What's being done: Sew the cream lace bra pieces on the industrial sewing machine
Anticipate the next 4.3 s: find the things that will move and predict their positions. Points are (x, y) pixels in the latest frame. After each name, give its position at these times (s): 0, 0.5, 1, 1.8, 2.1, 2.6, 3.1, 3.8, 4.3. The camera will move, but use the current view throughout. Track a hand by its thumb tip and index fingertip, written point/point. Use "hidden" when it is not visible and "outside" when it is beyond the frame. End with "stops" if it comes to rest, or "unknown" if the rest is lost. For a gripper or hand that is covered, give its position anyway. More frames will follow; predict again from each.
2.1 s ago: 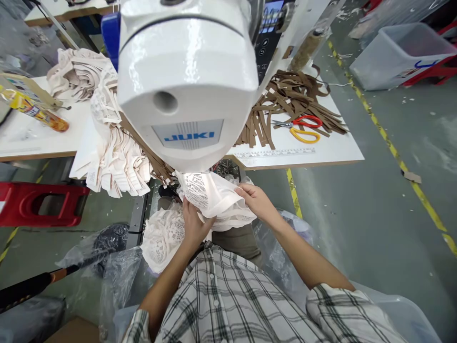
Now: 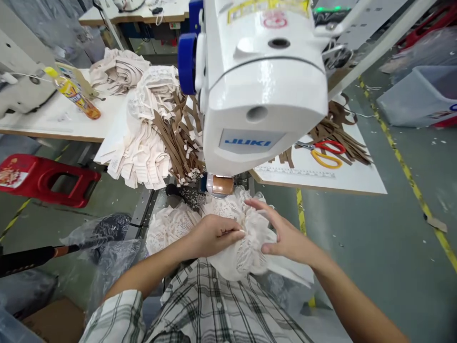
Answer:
cream lace bra: (244, 250) (226, 203) (224, 201) (225, 211) (241, 214) (225, 207) (222, 193) (220, 194) (225, 195)
left hand: (243, 234)/(237, 244) (213, 179)/(201, 188) (204, 178)/(191, 183) (200, 179)/(199, 181) (234, 223)/(238, 205) (218, 191)/(205, 197) (211, 173)/(207, 170) (211, 170)/(206, 167) (204, 170)/(204, 172)
right hand: (254, 251)/(243, 205) (231, 182)/(238, 192) (229, 177)/(235, 183) (245, 215)/(241, 216) (260, 219)/(253, 225) (235, 196)/(243, 205) (228, 178)/(237, 184) (250, 182)/(228, 179) (254, 188)/(246, 187)

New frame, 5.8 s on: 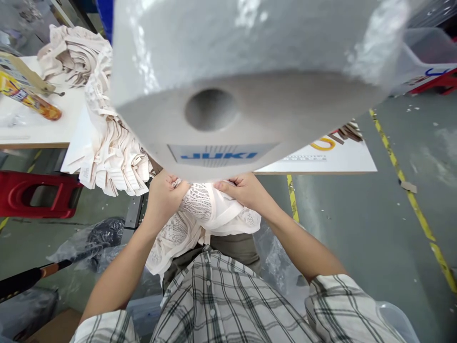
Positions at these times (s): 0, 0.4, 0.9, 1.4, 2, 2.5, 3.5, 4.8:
cream lace bra: (208, 203) (213, 204) (217, 204) (223, 221) (223, 221) (223, 221) hidden hidden
cream lace bra: (174, 238) (174, 238) (174, 238) (152, 257) (168, 313) (238, 303) (218, 201) (236, 254)
left hand: (187, 182)/(182, 186) (194, 216)/(177, 187) (200, 216)/(199, 201) (185, 235)/(182, 224) (169, 262)/(167, 269) (228, 250)/(223, 255) (195, 183)/(173, 190) (264, 296)/(270, 260)
right hand: (212, 183)/(232, 192) (228, 186)/(241, 199) (241, 198)/(239, 206) (283, 214)/(285, 211) (178, 304)/(198, 281) (253, 280)/(256, 259) (212, 179)/(228, 187) unknown

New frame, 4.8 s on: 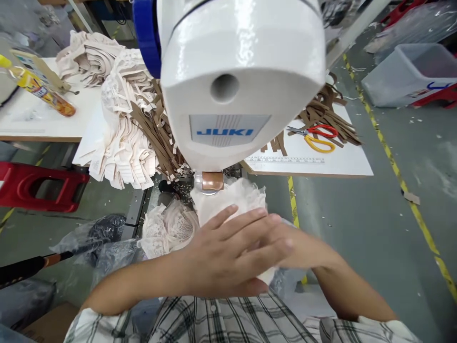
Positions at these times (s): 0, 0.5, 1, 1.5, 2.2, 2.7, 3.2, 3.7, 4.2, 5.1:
cream lace bra: (236, 219) (214, 197) (214, 191) (209, 192) (217, 191) (235, 240) (214, 196) (213, 195) (216, 197) (224, 210)
left hand: (259, 271)/(266, 239) (202, 181)/(185, 190) (195, 172)/(189, 173) (191, 170)/(185, 171) (190, 170)/(188, 167) (236, 233)/(231, 213) (196, 174)/(183, 180) (189, 173)/(186, 173) (220, 220)/(203, 197) (215, 227)/(216, 211)

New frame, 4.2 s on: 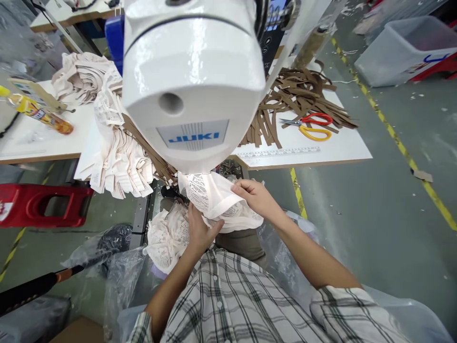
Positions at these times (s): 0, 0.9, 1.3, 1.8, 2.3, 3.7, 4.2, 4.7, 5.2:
cream lace bra: (213, 198) (229, 204) stops
cream lace bra: (168, 238) (168, 238) (165, 244) (139, 304) (202, 270) (207, 191) (212, 195) (226, 200) (225, 259)
left hand: (221, 220)/(202, 200) (217, 228)/(217, 212) (160, 253)/(158, 263) (180, 250)/(183, 247) (227, 238)/(220, 249) (187, 181)/(169, 188) (186, 178)/(171, 184) (188, 192)/(183, 180) (187, 244)/(191, 248)
right hand: (230, 187)/(241, 197) (274, 201)/(276, 191) (221, 212)/(225, 194) (193, 295)/(202, 285) (246, 258)/(241, 226) (211, 175)/(220, 183) (227, 217)/(216, 210) (247, 219)/(243, 223) (229, 256)/(230, 259)

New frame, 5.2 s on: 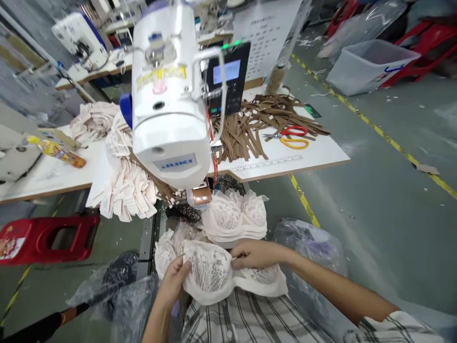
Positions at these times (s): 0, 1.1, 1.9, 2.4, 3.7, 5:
cream lace bra: (230, 272) (229, 256) stops
thread snips on red cord: hidden hidden hidden (317, 212) (230, 216) (234, 215)
left hand: (192, 258)/(197, 264) (176, 268)/(183, 257) (194, 213)/(199, 211) (199, 206)/(202, 203) (193, 188)/(190, 197) (206, 213)/(211, 203)
right hand: (231, 266)/(234, 270) (210, 167)/(208, 172) (242, 156)/(237, 157) (305, 194)/(298, 196) (230, 198)/(218, 211) (223, 221)/(229, 229)

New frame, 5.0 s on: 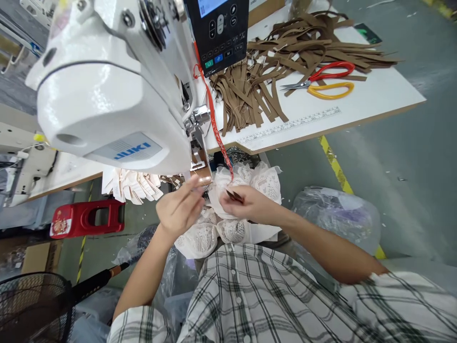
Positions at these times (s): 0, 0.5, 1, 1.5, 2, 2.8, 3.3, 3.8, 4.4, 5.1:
cream lace bra: (239, 232) (239, 232) (239, 232) (239, 232) (239, 232) (239, 232) (239, 232) (239, 232) (239, 232) (201, 236)
left hand: (202, 197)/(204, 187) (201, 185)/(201, 188) (201, 180)/(202, 188) (192, 169)/(195, 179) (193, 168)/(192, 172) (193, 169)/(192, 169) (194, 169)/(192, 170) (194, 170)/(193, 168) (192, 194)/(191, 185) (190, 252)/(188, 245)
right hand: (221, 206)/(229, 212) (228, 180)/(221, 196) (234, 174)/(229, 181) (262, 182)/(263, 172) (217, 174)/(210, 170) (202, 165)/(195, 168) (201, 161)/(200, 167) (198, 159)/(199, 165) (213, 150)/(210, 153) (204, 250)/(195, 233)

